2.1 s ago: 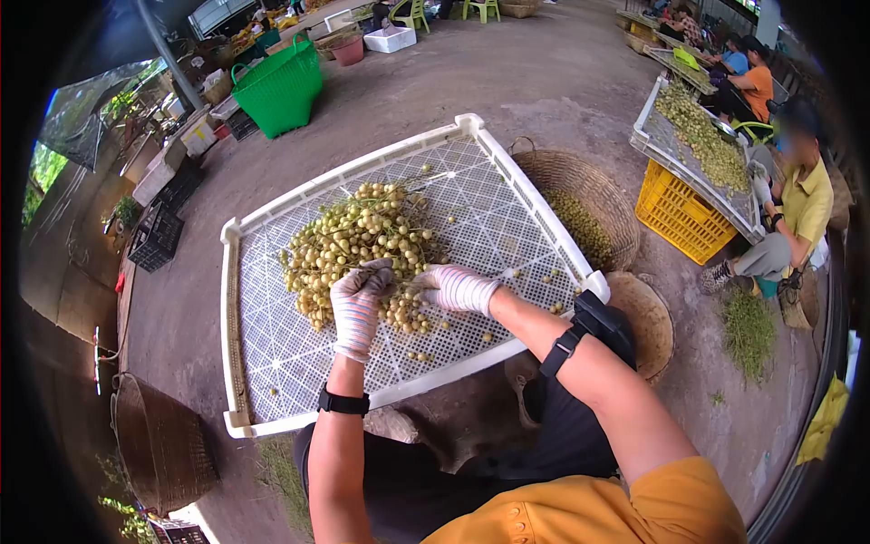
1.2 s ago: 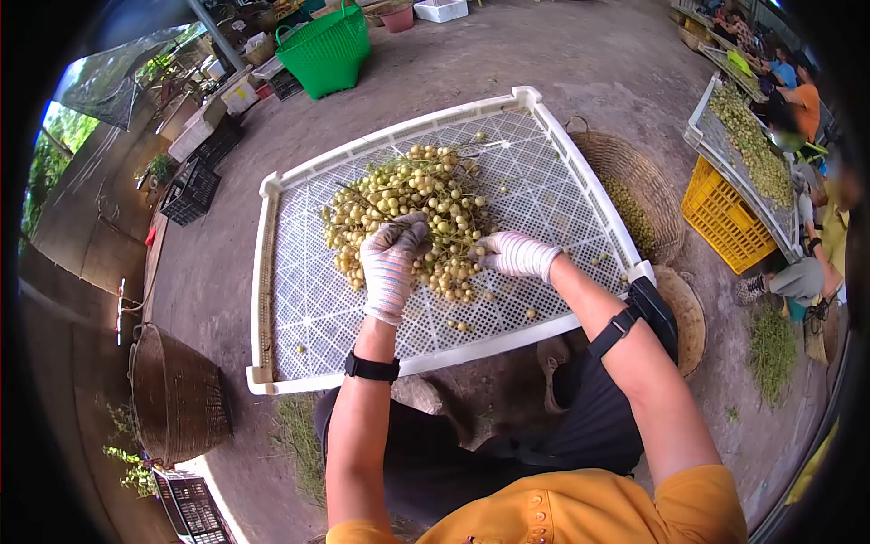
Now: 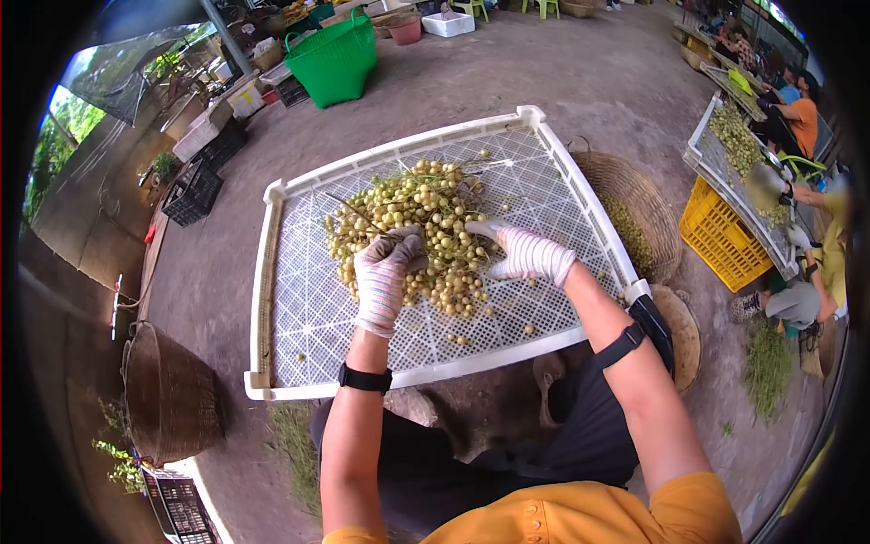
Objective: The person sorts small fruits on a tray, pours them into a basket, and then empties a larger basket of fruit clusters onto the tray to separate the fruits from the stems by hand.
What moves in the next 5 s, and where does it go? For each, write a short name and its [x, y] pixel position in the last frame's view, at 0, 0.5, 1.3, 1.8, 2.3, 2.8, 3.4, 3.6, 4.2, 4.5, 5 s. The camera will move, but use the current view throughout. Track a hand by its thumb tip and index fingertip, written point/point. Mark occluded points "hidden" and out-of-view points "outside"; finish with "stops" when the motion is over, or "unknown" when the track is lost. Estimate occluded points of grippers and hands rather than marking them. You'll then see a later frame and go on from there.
bunch of longan branches: [424, 258] [444, 270] [420, 262] [402, 254] [443, 184] [406, 157] [444, 253] [456, 260] [462, 262] [461, 262] [465, 272]
left hand: [410, 238]/[413, 229] [441, 249]/[442, 241] [400, 237]/[405, 228] [381, 224]/[387, 221] [442, 181]/[439, 173] [398, 133]/[396, 132] [451, 240]/[453, 233] [460, 256]/[458, 249] [466, 250]/[461, 243] [460, 249]/[459, 245] [480, 261]/[478, 246]
right hand: [486, 273]/[468, 226] [464, 276]/[479, 289] [465, 284]/[448, 269] [497, 279]/[510, 276] [496, 277]/[505, 276] [492, 282]/[495, 280] [467, 249]/[461, 228] [460, 254]/[452, 237] [461, 266]/[467, 255] [459, 266]/[465, 258] [469, 266]/[475, 266]

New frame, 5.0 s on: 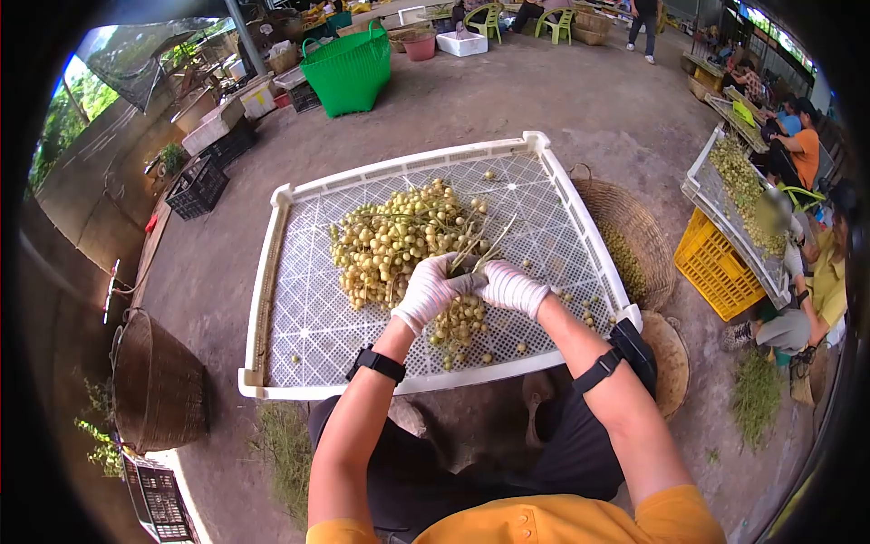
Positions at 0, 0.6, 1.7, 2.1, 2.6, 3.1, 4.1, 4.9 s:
bunch of longan branches: [464, 288] [457, 287] [439, 268] [442, 272] [435, 270] [435, 272] [423, 258] [407, 258]
left hand: [479, 278]/[478, 264] [459, 257]/[458, 254] [442, 234]/[446, 233] [442, 239]/[442, 238] [428, 238]/[430, 236] [424, 235]/[428, 237] [413, 227]/[414, 224] [379, 218]/[383, 216]
right hand: [468, 284]/[473, 284] [465, 291]/[475, 282] [474, 289]/[458, 244] [464, 286]/[478, 283] [461, 290]/[464, 297] [484, 297]/[501, 305] [437, 310]/[436, 292] [455, 308]/[456, 299]

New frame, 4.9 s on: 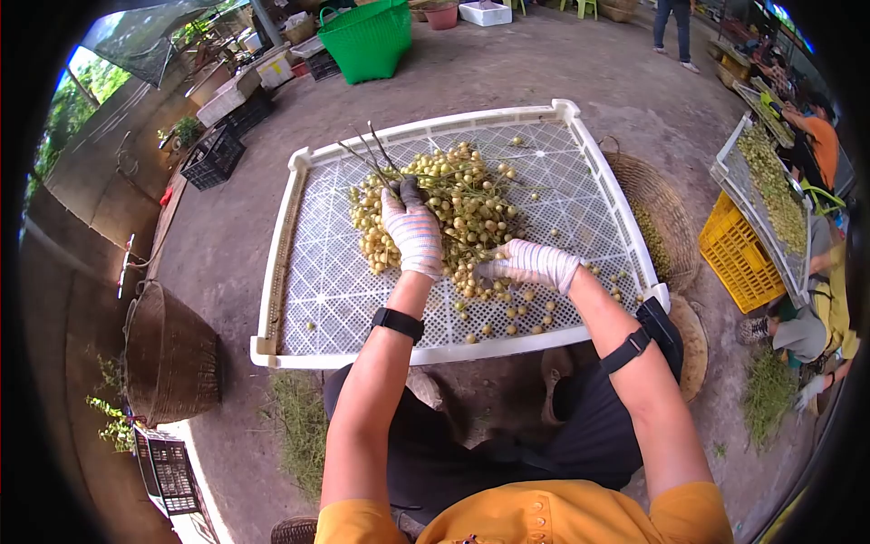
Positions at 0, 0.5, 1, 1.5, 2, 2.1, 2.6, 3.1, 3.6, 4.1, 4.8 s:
bunch of longan branches: [432, 220] [425, 220] [413, 215] [416, 215] [340, 197] [278, 210] hidden hidden hidden hidden hidden
small longan sprig: hidden hidden hidden hidden hidden hidden [483, 229] [463, 238] [469, 256] [462, 256] [463, 237]
left hand: [403, 178]/[408, 176] [397, 180]/[401, 177] [375, 177]/[383, 173] [387, 176]/[389, 170] [321, 164]/[328, 160] [258, 189]/[264, 181] [298, 384]/[283, 361] [479, 238]/[479, 236] [486, 253]/[486, 256] [470, 239]/[472, 244] [478, 236]/[480, 232]
right hand: [481, 275]/[481, 266] [498, 265]/[504, 254] [453, 274]/[480, 235] [487, 266]/[495, 261] [514, 259]/[522, 244] [511, 252]/[517, 241] [523, 233]/[523, 225] [513, 206]/[543, 139] [485, 266]/[490, 263] [487, 260]/[484, 260] [466, 269]/[461, 255]

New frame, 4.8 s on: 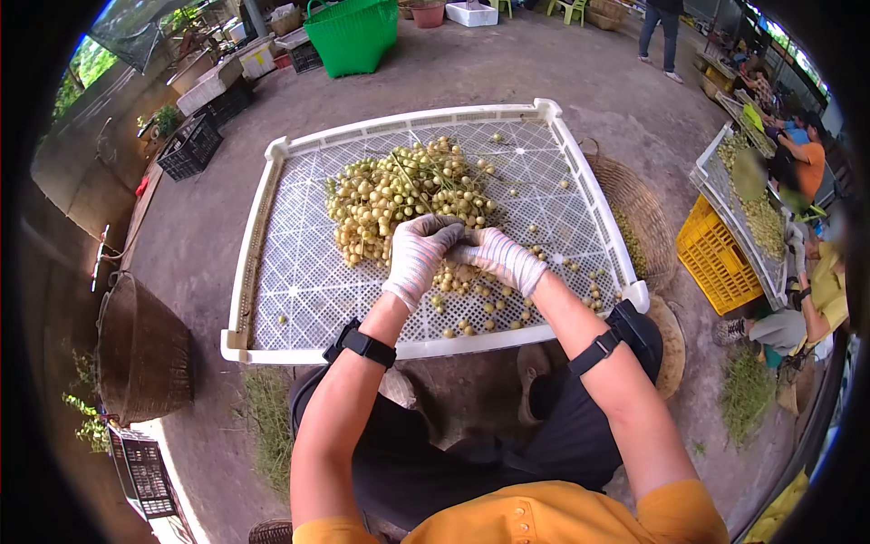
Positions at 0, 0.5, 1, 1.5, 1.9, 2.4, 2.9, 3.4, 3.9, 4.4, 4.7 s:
small longan sprig: [443, 228] [441, 235] [421, 223] [443, 225] [452, 217] [503, 238] [463, 146] [348, 162] [267, 192] hidden hidden
longan cluster with a long pale stem: hidden hidden hidden hidden hidden hidden hidden [499, 244] [512, 230] [465, 222] [458, 213]
left hand: [459, 228]/[460, 223] [449, 222]/[449, 215] [422, 203]/[423, 196] [450, 214]/[451, 205] [459, 223]/[463, 222] [497, 252]/[504, 238] [469, 166]/[472, 158] [363, 171]/[365, 167] [278, 175]/[285, 183] [475, 220]/[473, 219] [471, 215]/[465, 225]
right hand: [446, 261]/[440, 247] [454, 258]/[460, 258] [458, 247]/[471, 252] [447, 240]/[442, 236] [527, 235]/[528, 230] [530, 255]/[530, 251] [541, 187]/[535, 184] [500, 226]/[512, 231] [504, 217]/[513, 223] [461, 253]/[472, 232] [464, 250]/[469, 242]

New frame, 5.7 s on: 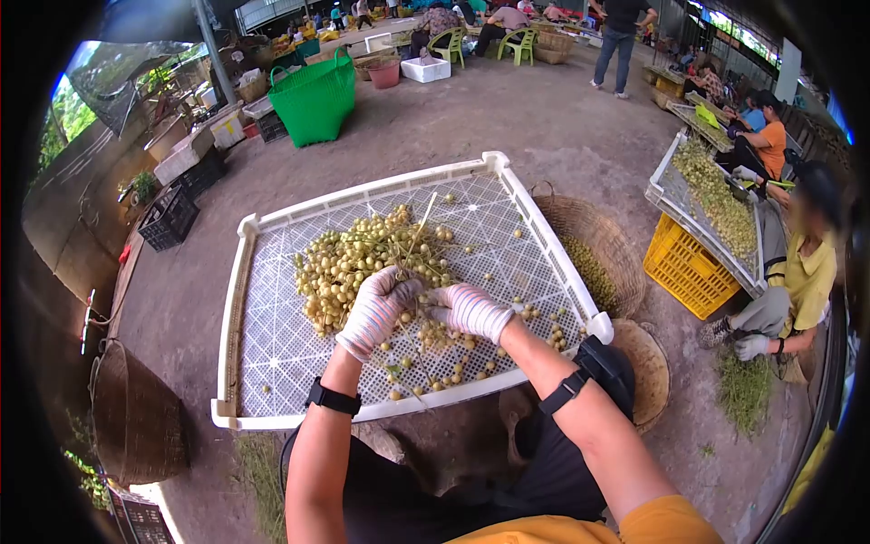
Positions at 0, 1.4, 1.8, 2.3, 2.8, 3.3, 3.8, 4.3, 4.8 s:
longan cluster with a long pale stem: [413, 277] [398, 278] [403, 275] [409, 277] [408, 279] [393, 278] [400, 277] [388, 276] [377, 276]
left hand: [418, 285]/[423, 278] [399, 268]/[402, 269] [407, 269]/[410, 270] [413, 271]/[414, 270] [408, 271]/[410, 271] [377, 261]/[380, 265] [386, 264]/[389, 269] [367, 259]/[371, 259] [350, 253]/[355, 258]
right hand: [426, 309]/[435, 306] [441, 315]/[448, 303] [448, 311]/[457, 301] [450, 305]/[453, 295] [443, 304]/[456, 300] [432, 316]/[437, 280] [442, 302]/[458, 304] [438, 290]/[423, 264] [431, 310]/[424, 312]

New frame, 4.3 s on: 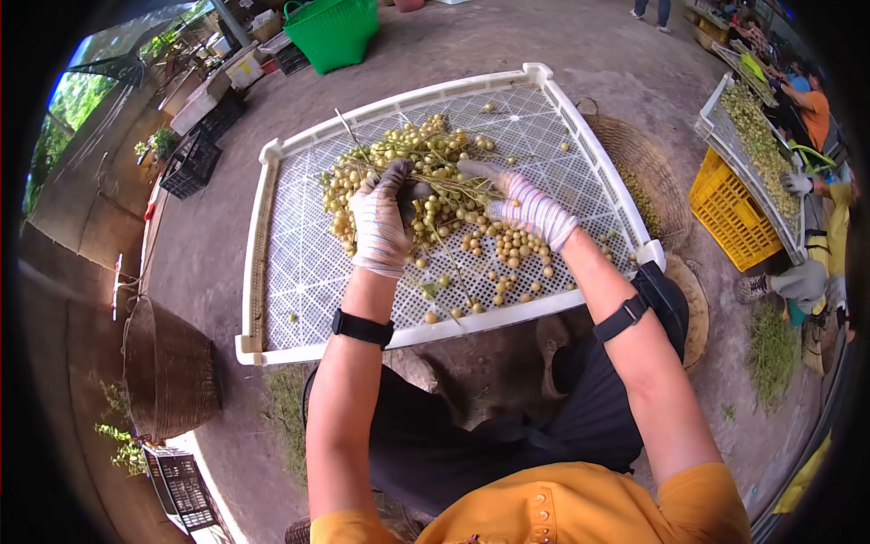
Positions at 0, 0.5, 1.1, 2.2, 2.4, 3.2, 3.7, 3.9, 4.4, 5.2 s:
longan cluster with a long pale stem: [424, 182] [412, 183] [419, 184] [408, 176] [416, 177] [407, 179] [377, 166] [399, 149] [429, 126] [430, 164]
left hand: [399, 164]/[404, 164] [380, 158]/[386, 164] [383, 163]/[387, 167] [372, 160]/[376, 163] [380, 162]/[383, 166] [379, 163]/[383, 168] [362, 142]/[366, 149] [411, 133]/[401, 147] [431, 101]/[425, 105] [438, 144]/[443, 139]
right hand: [482, 198]/[464, 170] [472, 222]/[465, 225] [498, 221]/[500, 196] [497, 217]/[515, 215] [485, 217]/[486, 188] [460, 215]/[452, 213] [486, 217]/[507, 219] [479, 220]/[495, 220] [502, 166]/[505, 164] [452, 195]/[451, 122]

